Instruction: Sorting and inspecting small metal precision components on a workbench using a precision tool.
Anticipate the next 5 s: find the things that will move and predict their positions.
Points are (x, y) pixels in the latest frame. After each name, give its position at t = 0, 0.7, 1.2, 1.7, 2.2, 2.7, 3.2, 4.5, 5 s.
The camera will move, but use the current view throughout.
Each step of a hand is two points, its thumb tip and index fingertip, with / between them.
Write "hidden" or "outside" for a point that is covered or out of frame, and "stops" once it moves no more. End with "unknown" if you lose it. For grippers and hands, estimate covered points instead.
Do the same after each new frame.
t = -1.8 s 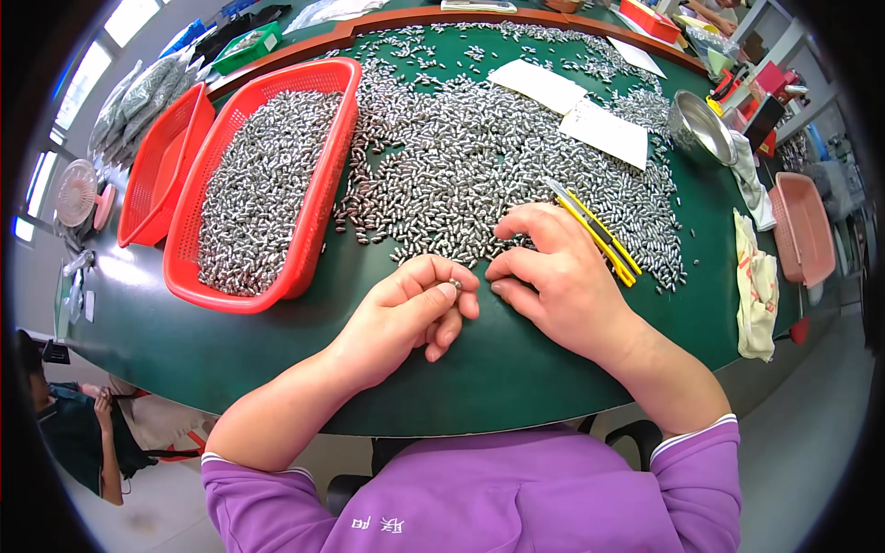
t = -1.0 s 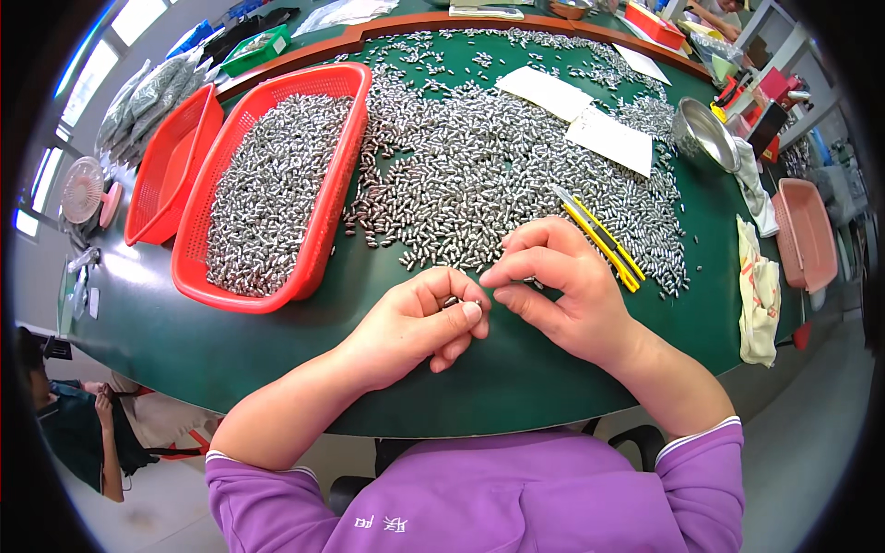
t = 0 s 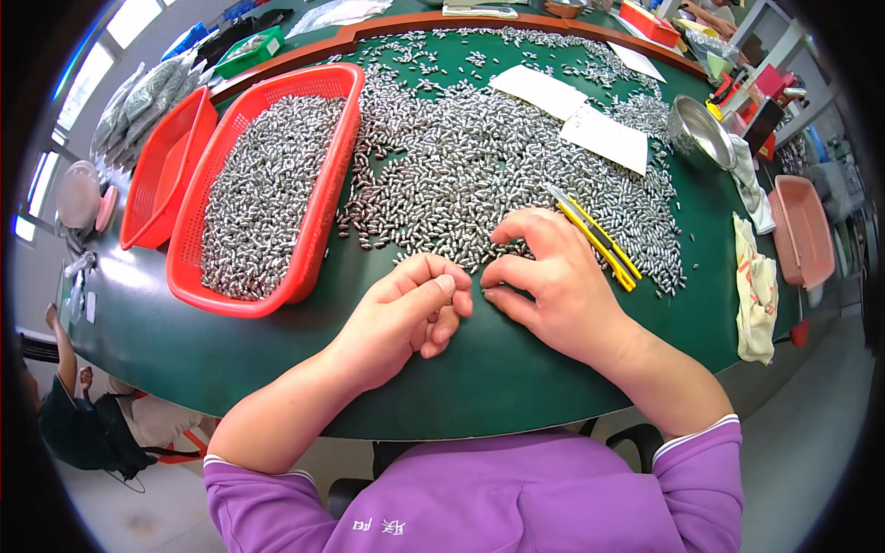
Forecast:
handful of small metal pellets: hidden (447, 306) (439, 299) (430, 292) (434, 293) (447, 291) (449, 298) (447, 300) hidden
left hand: (447, 276)/(464, 281) (473, 304)/(472, 308) (462, 291)/(472, 301) (434, 266)/(456, 268) (419, 255)/(460, 271) (443, 294)/(473, 280) (463, 299)/(486, 305) (472, 308)/(469, 302) (465, 296)/(467, 303)
right hand: (501, 289)/(502, 277) (488, 308)/(482, 294) (493, 302)/(484, 287) (496, 295)/(488, 279) (501, 299)/(496, 290) (504, 277)/(503, 262) (508, 295)/(475, 281) (488, 308)/(486, 295) (499, 300)/(485, 285)

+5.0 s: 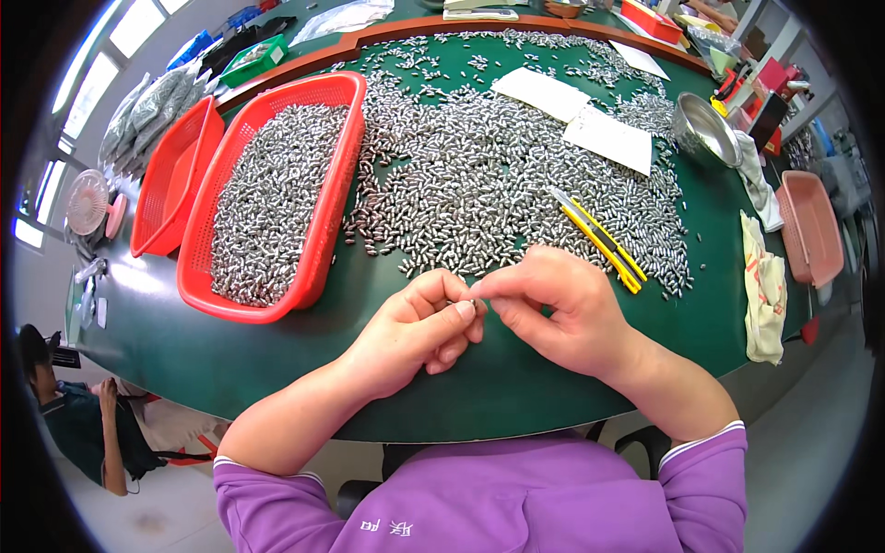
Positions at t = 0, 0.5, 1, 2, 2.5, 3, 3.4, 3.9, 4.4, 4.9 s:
yellow utility knife: (602, 241) (602, 241) (602, 241) (588, 227) (609, 302) (540, 419) (511, 410) (513, 411) (590, 364) (669, 195)
small silver metal pellet: (472, 300) (475, 299) (246, 176) (445, 339) (453, 344) (473, 384) (473, 385) (475, 386) (466, 371) (451, 244)
left hand: (468, 300)/(470, 307) (465, 297)/(472, 304) (246, 180)/(253, 179) (437, 346)/(431, 342) (439, 348)/(435, 340) (458, 387)/(456, 380) (459, 390)/(456, 383) (462, 389)/(456, 385) (449, 372)/(446, 364) (452, 243)/(444, 238)
right hand: (501, 304)/(487, 289) (504, 303)/(493, 292) (516, 310)/(498, 304) (591, 227)/(593, 206) (606, 338)/(616, 312) (557, 450)/(543, 402) (538, 449)/(519, 403) (537, 449)/(517, 402) (607, 400)/(607, 342) (623, 283)/(619, 250)

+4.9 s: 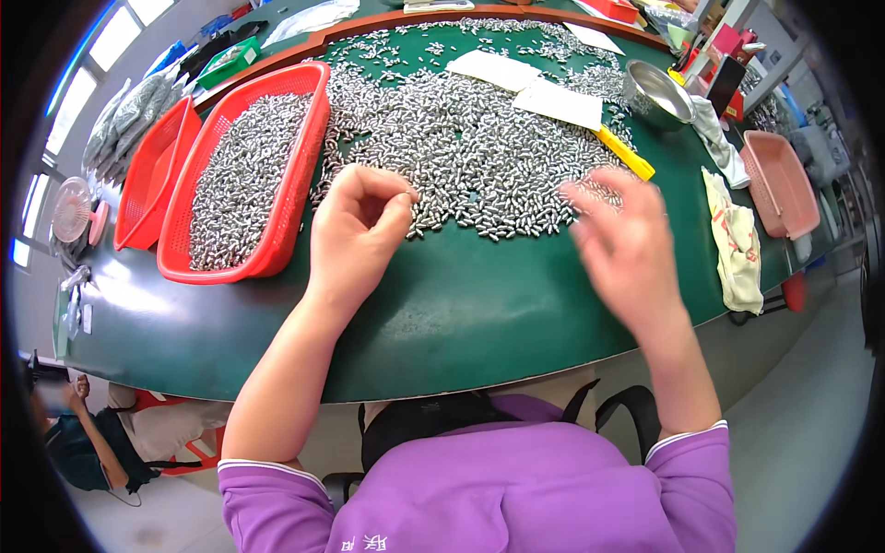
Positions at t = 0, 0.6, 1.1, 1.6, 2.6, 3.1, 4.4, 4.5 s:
cream cloth with red print: (734, 243) (734, 243) (734, 243) (734, 243) (750, 247) (487, 394) (551, 341) (588, 350)
left hand: (414, 198)/(407, 193) (416, 198)/(408, 195) (385, 174)/(378, 170) (369, 175)/(355, 170) (390, 188)/(379, 183) (365, 175)/(357, 171) (379, 185)/(371, 182) (376, 187)/(368, 185)
right hand: (587, 231)/(579, 197) (527, 321)/(515, 276) (727, 340)/(735, 341) (460, 397)/(426, 326) (758, 231)/(762, 216) (424, 424)/(378, 384) (567, 330)/(541, 293) (607, 336)/(585, 306)

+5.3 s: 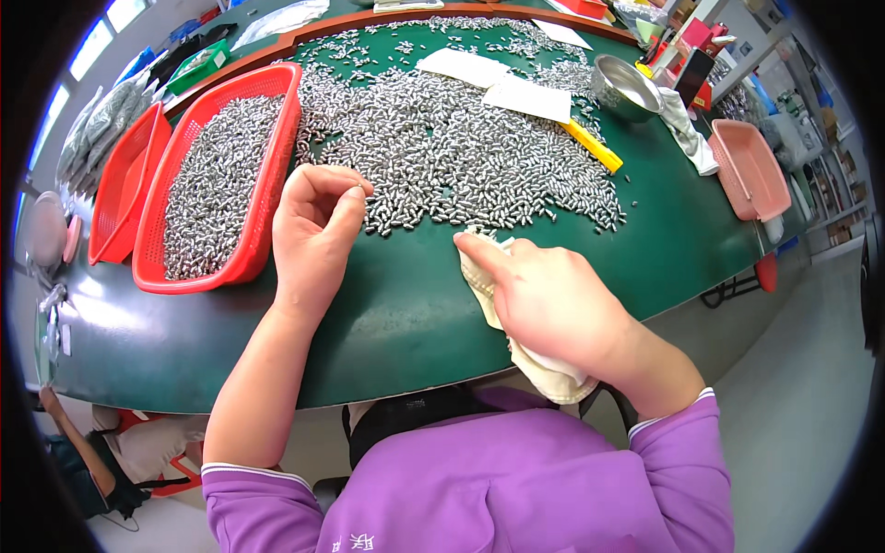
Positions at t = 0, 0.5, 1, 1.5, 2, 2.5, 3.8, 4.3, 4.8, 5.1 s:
cream cloth with red print: (514, 332) (612, 373) (603, 318) (601, 321) (605, 352) (579, 324) (601, 324) (580, 336) (628, 326) (709, 331)
left hand: (359, 194)/(350, 190) (352, 198)/(345, 197) (348, 197)/(341, 200) (344, 205)/(337, 202) (343, 205)/(336, 203) unknown
right hand: (502, 287)/(473, 237) (626, 348)/(599, 315) (596, 293)/(593, 259) (591, 270)/(585, 231) (592, 316)/(578, 278) (554, 266)/(536, 234) (593, 271)/(584, 237) (567, 311)/(559, 268) (636, 277)/(627, 253) (735, 302)/(733, 292)

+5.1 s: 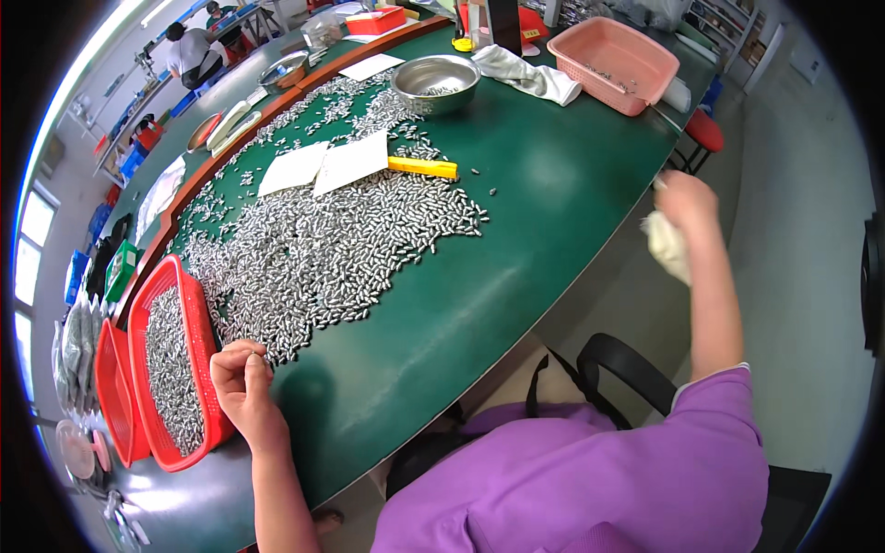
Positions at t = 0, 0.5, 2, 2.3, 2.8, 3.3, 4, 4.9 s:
cream cloth with red print: (665, 242) (606, 161) (571, 161) stops
left hand: (254, 354)/(247, 358) (250, 346)/(246, 347) (270, 264)/(267, 256) (286, 283)/(276, 276) (286, 298)/(279, 301) (288, 301)/(280, 303) (281, 301)/(272, 301) (286, 297)/(274, 294)
right hand: (672, 199)/(667, 190) (523, 141)/(514, 109) (367, 195)/(351, 178) (358, 240)/(337, 227) (347, 292)/(324, 278) (340, 292)/(313, 277) (409, 527)/(390, 523) (424, 523)/(412, 530)

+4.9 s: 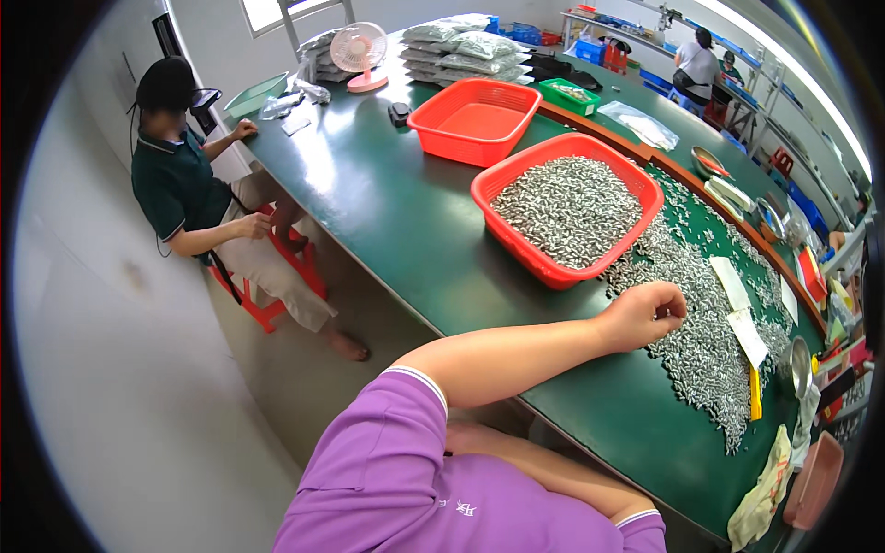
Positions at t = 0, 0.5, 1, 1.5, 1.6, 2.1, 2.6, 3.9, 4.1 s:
small silver metal pellet: hidden hidden hidden hidden hidden (662, 328) (662, 347) (662, 378) (662, 383)
left hand: (676, 327)/(677, 317) (679, 328)/(680, 317) (678, 327)/(682, 317) (686, 331)/(687, 322) (673, 326)/(673, 318) (658, 331)/(665, 322) (658, 348)/(661, 336) (659, 370)/(659, 379) (659, 380)/(655, 383)
right hand: (430, 461)/(413, 447) (427, 465)/(416, 450) (529, 482)/(516, 459) (726, 374)/(732, 350) (701, 370)/(710, 344) (691, 381)/(697, 377) (676, 386)/(683, 381) (673, 384)/(678, 372) (666, 390)/(676, 367)

